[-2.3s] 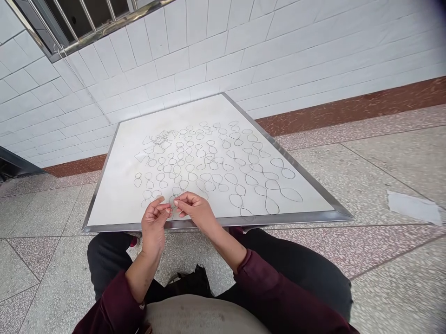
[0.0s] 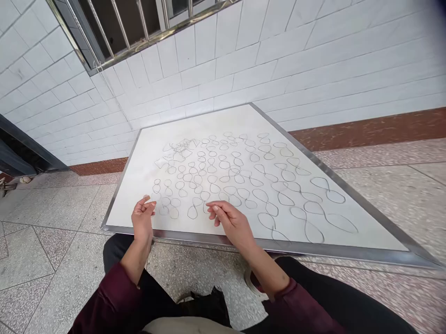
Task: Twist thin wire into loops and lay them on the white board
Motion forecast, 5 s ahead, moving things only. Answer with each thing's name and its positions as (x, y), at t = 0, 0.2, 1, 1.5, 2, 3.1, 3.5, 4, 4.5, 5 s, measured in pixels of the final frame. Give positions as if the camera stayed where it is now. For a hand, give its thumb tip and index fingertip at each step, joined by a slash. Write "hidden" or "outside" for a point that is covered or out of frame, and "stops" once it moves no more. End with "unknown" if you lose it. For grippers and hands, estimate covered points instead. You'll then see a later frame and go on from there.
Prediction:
thin wire twisted into a small figure-eight: (155, 199) (144, 184) (151, 176) (151, 179) hidden (151, 178) stops
short piece of thin dark wire: hidden hidden hidden hidden hidden hidden hidden (167, 159) (174, 164) (205, 211)
left hand: (155, 200)/(149, 196) (143, 184)/(140, 182) (148, 171)/(146, 170) (151, 176)/(155, 167) (156, 179)/(159, 171) (149, 175)/(150, 167) (136, 175)/(135, 168) (164, 165)/(167, 161) (171, 169)/(172, 151) (197, 232)/(208, 224)
right hand: (213, 205)/(206, 206) (216, 204)/(209, 206) (210, 205)/(204, 207) (208, 204)/(203, 207) (207, 206)/(202, 209) (207, 205)/(201, 209) (207, 210)/(201, 210) (208, 212)/(201, 212) (214, 208)/(204, 207) (222, 202)/(210, 205)

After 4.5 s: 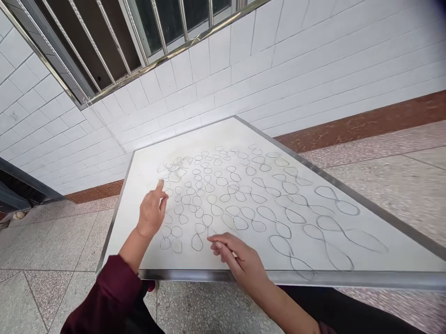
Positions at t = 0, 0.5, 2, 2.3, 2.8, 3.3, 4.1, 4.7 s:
short piece of thin dark wire: (167, 193) (205, 253) (200, 313) (198, 327) outside outside outside outside
left hand: (164, 198)/(162, 180) (202, 279)/(210, 278) (195, 331)/(183, 265) (193, 325)/(182, 267) (175, 332)/(166, 271) (171, 333)/(172, 275) outside/(173, 276) (171, 333)/(163, 283)
right hand: (216, 241)/(206, 239) (223, 240)/(211, 242) (215, 303)/(201, 295) (206, 307)/(207, 306) (200, 324)/(200, 319) (203, 329)/(207, 327) outside/(211, 325) outside

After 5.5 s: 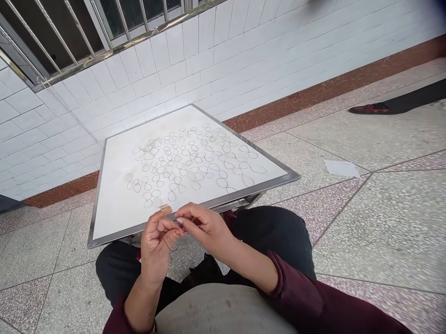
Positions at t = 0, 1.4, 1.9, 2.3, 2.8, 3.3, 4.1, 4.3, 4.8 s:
short piece of thin dark wire: (176, 224) (169, 221) (169, 216) (165, 217) (159, 214) (162, 219) (172, 224) (171, 226) (171, 227)
left hand: (177, 228)/(168, 209) (164, 223)/(159, 209) (163, 218)/(153, 204) (159, 218)/(151, 205) (157, 221)/(146, 204) (160, 222)/(150, 205) (173, 227)/(164, 211) (167, 223)/(157, 209) (166, 223)/(156, 208)
right hand: (178, 219)/(175, 222) (176, 223)/(172, 223) (178, 218)/(176, 217) (181, 219)/(174, 214) (174, 225)/(166, 210) (180, 227)/(163, 222) (184, 229)/(169, 227) (177, 228)/(170, 226) (176, 223)/(174, 227)

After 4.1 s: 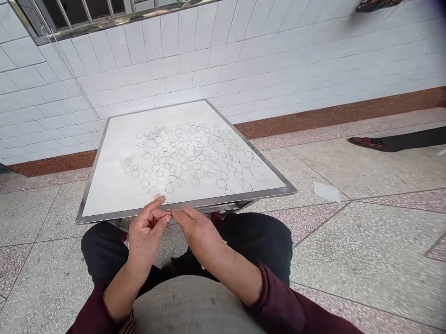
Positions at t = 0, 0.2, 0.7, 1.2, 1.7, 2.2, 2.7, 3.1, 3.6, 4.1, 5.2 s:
short piece of thin dark wire: (170, 212) (169, 214) (169, 215) (178, 219) (179, 220) (179, 219) (180, 219) stops
left hand: (171, 215)/(164, 198) (165, 211)/(157, 195) (165, 210)/(156, 194) (176, 218)/(163, 194) (179, 219)/(167, 197) (180, 219)/(167, 195) (182, 221)/(173, 198) (183, 224)/(173, 198) (184, 226)/(175, 198) (186, 227)/(178, 200) (184, 222)/(174, 198)
right hand: (180, 219)/(165, 214) (174, 217)/(167, 214) (175, 212)/(172, 216) (183, 213)/(177, 213) (182, 214)/(176, 209) (183, 212)/(182, 210) (186, 212)/(183, 212) (185, 213)/(178, 212) (187, 214)/(177, 213) (183, 213)/(177, 214) (189, 209)/(180, 210)

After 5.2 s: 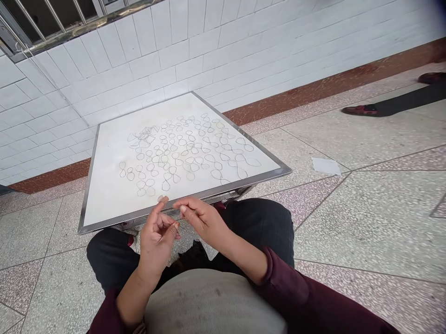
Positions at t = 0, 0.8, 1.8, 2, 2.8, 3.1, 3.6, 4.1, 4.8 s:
left hand: (179, 220)/(167, 198) (176, 218)/(167, 197) (171, 216)/(160, 195) (172, 216)/(164, 199) (169, 215)/(165, 201) (169, 215)/(164, 202) (168, 216)/(162, 202) (163, 212)/(164, 200) (172, 219)/(170, 203)
right hand: (182, 207)/(174, 208) (181, 210)/(176, 213) (175, 212)/(172, 212) (173, 216)/(173, 214) (173, 213)/(174, 214) (173, 215)/(173, 214) (169, 221)/(172, 217) (174, 213)/(178, 215) (175, 214)/(180, 217)

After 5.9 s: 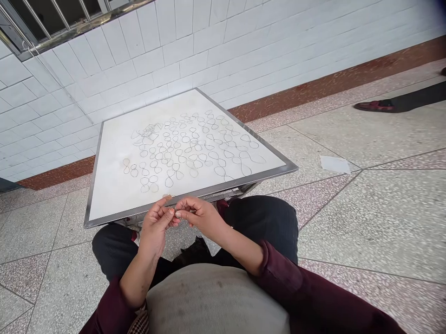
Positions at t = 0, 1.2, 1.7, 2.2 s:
short piece of thin dark wire: (175, 212) (171, 211) (162, 205) (130, 190)
left hand: (176, 207)/(171, 197) (165, 204)/(166, 198) (160, 202)/(156, 194) (128, 186)/(124, 176)
right hand: (175, 213)/(176, 211) (175, 212)/(176, 213) (179, 207)/(178, 210) (201, 223)/(202, 225)

